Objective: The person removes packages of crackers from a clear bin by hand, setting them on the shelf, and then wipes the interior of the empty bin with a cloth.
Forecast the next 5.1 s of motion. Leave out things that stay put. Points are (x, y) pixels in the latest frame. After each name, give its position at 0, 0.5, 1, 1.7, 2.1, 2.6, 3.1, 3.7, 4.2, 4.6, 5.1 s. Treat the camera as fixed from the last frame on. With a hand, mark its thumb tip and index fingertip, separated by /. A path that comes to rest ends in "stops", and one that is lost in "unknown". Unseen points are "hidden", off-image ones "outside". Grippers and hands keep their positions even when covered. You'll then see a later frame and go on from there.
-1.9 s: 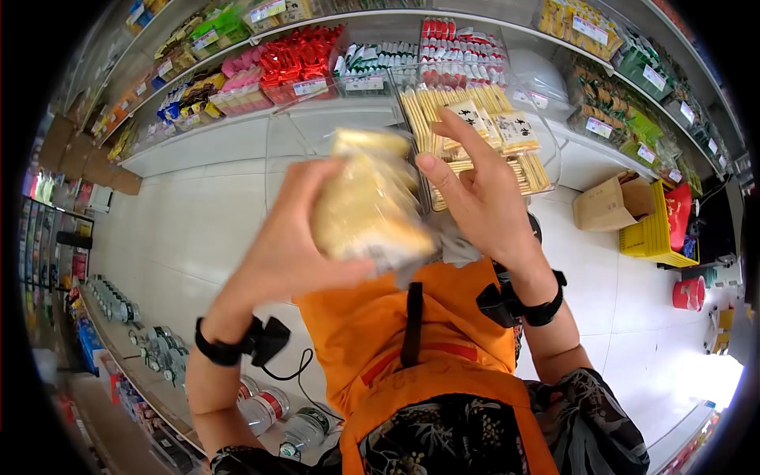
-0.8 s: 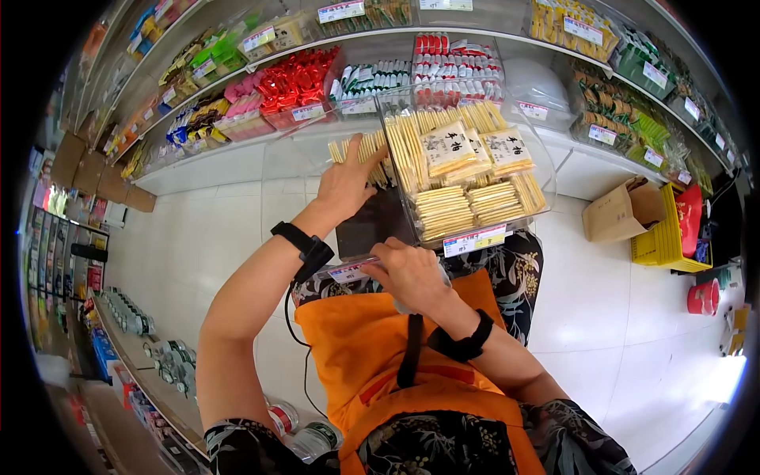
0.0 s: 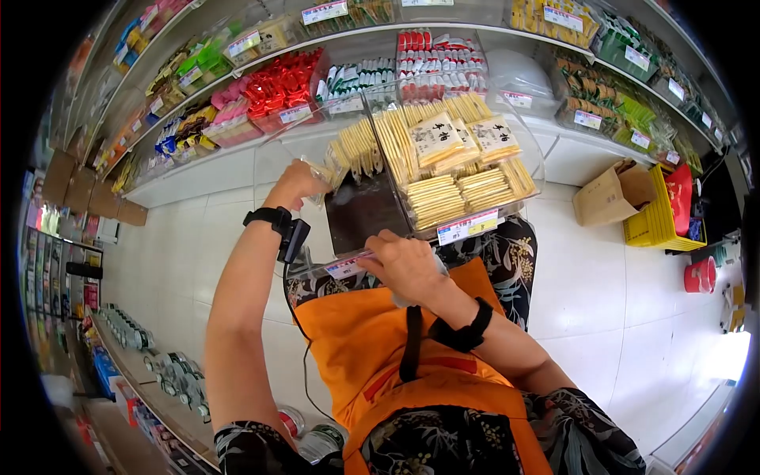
gray cloth: (410, 294) (409, 295) (434, 266) (440, 265) (431, 302) (523, 234) (499, 211) (486, 210) stops
white-labeled cracker packets: (493, 138) (493, 138) (493, 138) (493, 138) (493, 138) (493, 138) (487, 123) (473, 121) (475, 124) stops
left hand: (333, 191)/(301, 177) (328, 192)/(313, 158) (324, 198)/(309, 161) (344, 180)/(332, 165) (352, 194)/(342, 166) (338, 186)/(330, 158) (342, 187)/(317, 147) (328, 197)/(318, 182) (335, 200)/(324, 163) (327, 175)/(312, 142) (332, 190)/(308, 141)
right hand: (364, 262)/(376, 253) (364, 262)/(376, 252) (366, 262)/(378, 254) (369, 269)/(375, 259) (386, 259)/(381, 234) (501, 162)/(533, 154) (470, 135)/(510, 129) (449, 144)/(499, 116) (448, 146)/(489, 115) (449, 147)/(488, 114) (454, 150)/(482, 108)

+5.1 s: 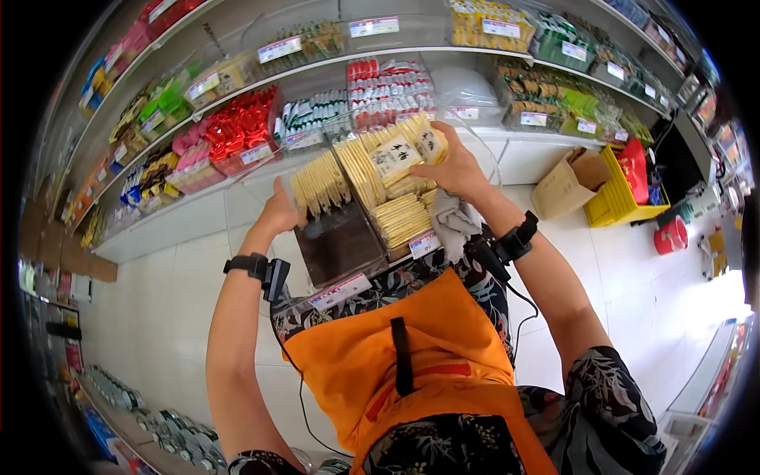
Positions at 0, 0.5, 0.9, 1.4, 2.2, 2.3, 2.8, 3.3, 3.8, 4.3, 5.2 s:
gray cloth: (455, 222) (456, 222) (465, 219) (450, 210) (452, 208) (453, 207) (503, 229) (454, 209) (448, 210) (488, 218) (464, 250)
white-labeled cracker packets: (430, 146) (433, 148) (432, 139) hidden hidden hidden (434, 182) (338, 221) (327, 256) (329, 247) (384, 273)
white-labeled cracker packets: (395, 159) (395, 159) (395, 159) (395, 159) (395, 159) (395, 159) (395, 159) (395, 159) (396, 155) (415, 212) (408, 229)
left hand: (303, 223)/(273, 178) (310, 226)/(281, 200) (295, 223)/(286, 216) (308, 221)/(304, 204) (300, 218)/(283, 196) (286, 190)/(271, 166) (355, 192)/(351, 166) (317, 229)/(323, 218) (304, 265)/(306, 256) (308, 256)/(281, 227) (361, 275)/(351, 247)
right hand: (413, 169)/(434, 126) (440, 153)/(432, 134) (420, 161)/(430, 164) (394, 160)/(420, 157) (404, 167)/(434, 164) (405, 157)/(431, 160) (450, 190)/(430, 144) (419, 152)/(436, 150) (394, 165)/(416, 162) (432, 212)/(439, 190) (399, 192)/(417, 198)

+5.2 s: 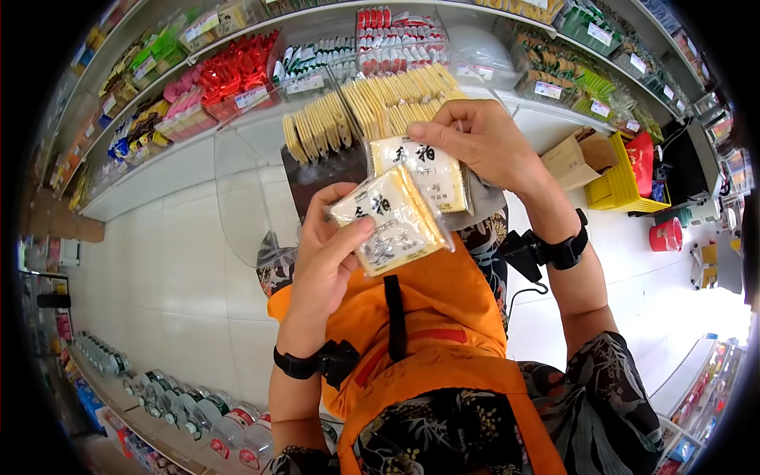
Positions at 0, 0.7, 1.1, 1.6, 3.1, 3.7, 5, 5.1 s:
stack of yellow cracker packets: (317, 127) (317, 127) (317, 127) (317, 127) (300, 136) (304, 133) (292, 136) (292, 136)
gray cloth: (482, 204) (466, 224) (412, 228) (443, 218) (428, 185) (425, 182) (476, 240) (477, 241)
white-labeled cracker packets: (389, 221) (403, 233) (278, 190) (266, 137) (260, 154) stops
white-labeled cracker packets: (423, 173) (397, 221) (271, 182) (264, 135) (251, 157) (249, 157) stops
white-labeled cracker packet: hidden hidden hidden hidden hidden (379, 107) (316, 197) (315, 197)
left hand: (366, 220)/(355, 189) (345, 199)/(351, 184) (276, 175)/(273, 164) (284, 135)/(248, 135) (276, 184)/(249, 160) (265, 157)/(250, 136) (277, 206)/(284, 185) (272, 205)/(277, 187)
right hand: (416, 132)/(433, 142) (369, 185)/(402, 168) (381, 175)/(395, 153) (358, 230)/(365, 219) (382, 135)/(381, 95) (398, 113)/(385, 95) (462, 167)/(446, 153) (464, 167)/(447, 153)

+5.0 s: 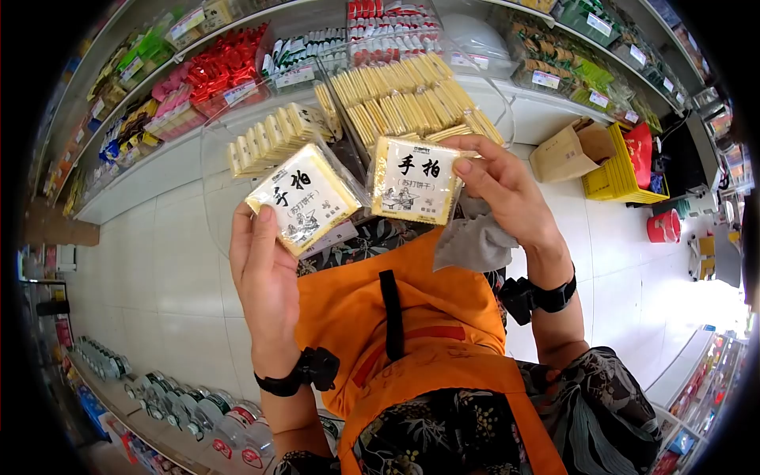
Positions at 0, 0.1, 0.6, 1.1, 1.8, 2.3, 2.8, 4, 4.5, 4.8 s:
stack of yellow cracker packets: (285, 131) (285, 131) (285, 131) (285, 131) (287, 127) (308, 116) (303, 116) (294, 125) stops
gray cloth: (475, 240) (476, 241) (441, 247) (353, 232) (311, 160) (297, 157) (305, 157) (480, 211) (522, 206) (415, 244)
white-labeled cracker packets: (246, 153) (246, 153) (246, 153) (246, 153) (245, 152) (258, 141) (260, 133) hidden hidden hidden
white-labeled cracker packets: (236, 158) (236, 158) (236, 158) (236, 158) (235, 158) (246, 151) (250, 139) hidden hidden hidden
white-labeled cracker packet: (304, 198) (303, 198) (349, 205) (216, 236) (188, 199) (202, 174) (229, 153) (240, 157) stops
white-labeled cracker packet: (414, 180) (418, 182) (369, 213) (210, 235) (183, 198) (203, 172) (226, 151) (232, 160) stops
left hand: (263, 210)/(270, 186) (257, 209)/(263, 188) (300, 203)/(303, 181) (208, 235)/(168, 213) (180, 191)/(153, 183) (196, 168)/(175, 148) (229, 152)/(215, 135) (276, 185)/(271, 189) (369, 173)/(371, 151) (390, 224)/(396, 198)
right hand: (459, 162)/(442, 147) (462, 162)/(443, 146) (389, 171)/(375, 151) (289, 169)/(271, 148) (272, 195)/(255, 186) (263, 178)/(243, 168) (279, 172)/(273, 161) (487, 151)/(486, 142) (531, 127)/(512, 118) (435, 150)/(431, 134)

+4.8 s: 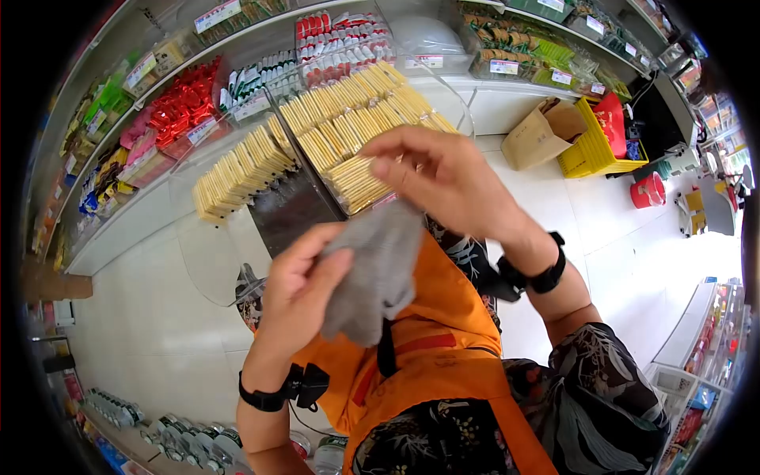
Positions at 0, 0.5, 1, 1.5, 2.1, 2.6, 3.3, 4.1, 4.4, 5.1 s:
gray cloth: (374, 271) (308, 250) (311, 260) (303, 291) stops
white-labeled cracker packet: hidden hidden hidden hidden (351, 128) (330, 207) (300, 234) (296, 236) (291, 246) (284, 248)
white-labeled cracker packet: hidden hidden hidden hidden hidden hidden hidden hidden (357, 172) (356, 139)
left hand: (348, 254)/(352, 226) (272, 229)/(271, 206) (302, 234)/(293, 219) (267, 270)/(266, 255) (271, 267)/(270, 254) (265, 258)/(285, 228) (281, 256)/(299, 241) (279, 256)/(293, 238) (266, 261)/(275, 248) (262, 264)/(268, 253)
right hand: (380, 173)/(375, 156) (436, 147)/(434, 142) (367, 152)/(364, 149) (377, 143)/(374, 144) (393, 106)/(397, 99) (377, 172)/(372, 181) (366, 183)/(357, 166) (361, 173)/(352, 157) (363, 185)/(352, 167) (366, 111)/(361, 112)

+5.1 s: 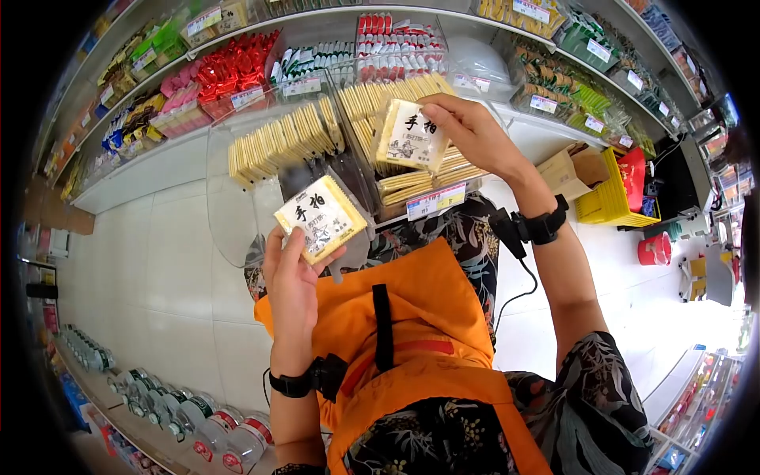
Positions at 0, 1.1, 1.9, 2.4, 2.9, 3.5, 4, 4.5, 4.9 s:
white-labeled cracker packet: (321, 218) (339, 217) (313, 230) (347, 225) (328, 221) (311, 172) (309, 177) (337, 158) (348, 170)
white-labeled cracker packet: (411, 135) (333, 212) (296, 235) (361, 227) (320, 219) (308, 170) (305, 175) (326, 155) (336, 167)
white-labeled cracker packet: hidden hidden (400, 158) (383, 225) (313, 219) (304, 169) (303, 174) (316, 153) (323, 165)
yellow cracker packets: hidden hidden hidden hidden hidden (400, 195) (406, 193) (403, 195) (418, 170)
left hand: (295, 229)/(302, 220) (306, 228)/(314, 210) (268, 245)/(287, 226) (311, 223)/(336, 208) (308, 218)/(303, 196) (298, 163)/(302, 154) (307, 167)/(295, 164) (352, 175)/(316, 160) (351, 189)/(330, 163)
right hand: (428, 112)/(420, 113) (368, 145)/(368, 125) (409, 150)/(409, 141) (376, 195)/(369, 184) (359, 165)/(358, 145) (406, 197)/(406, 177) (401, 209)/(402, 188) (393, 211)/(403, 191) (441, 176)/(423, 163)

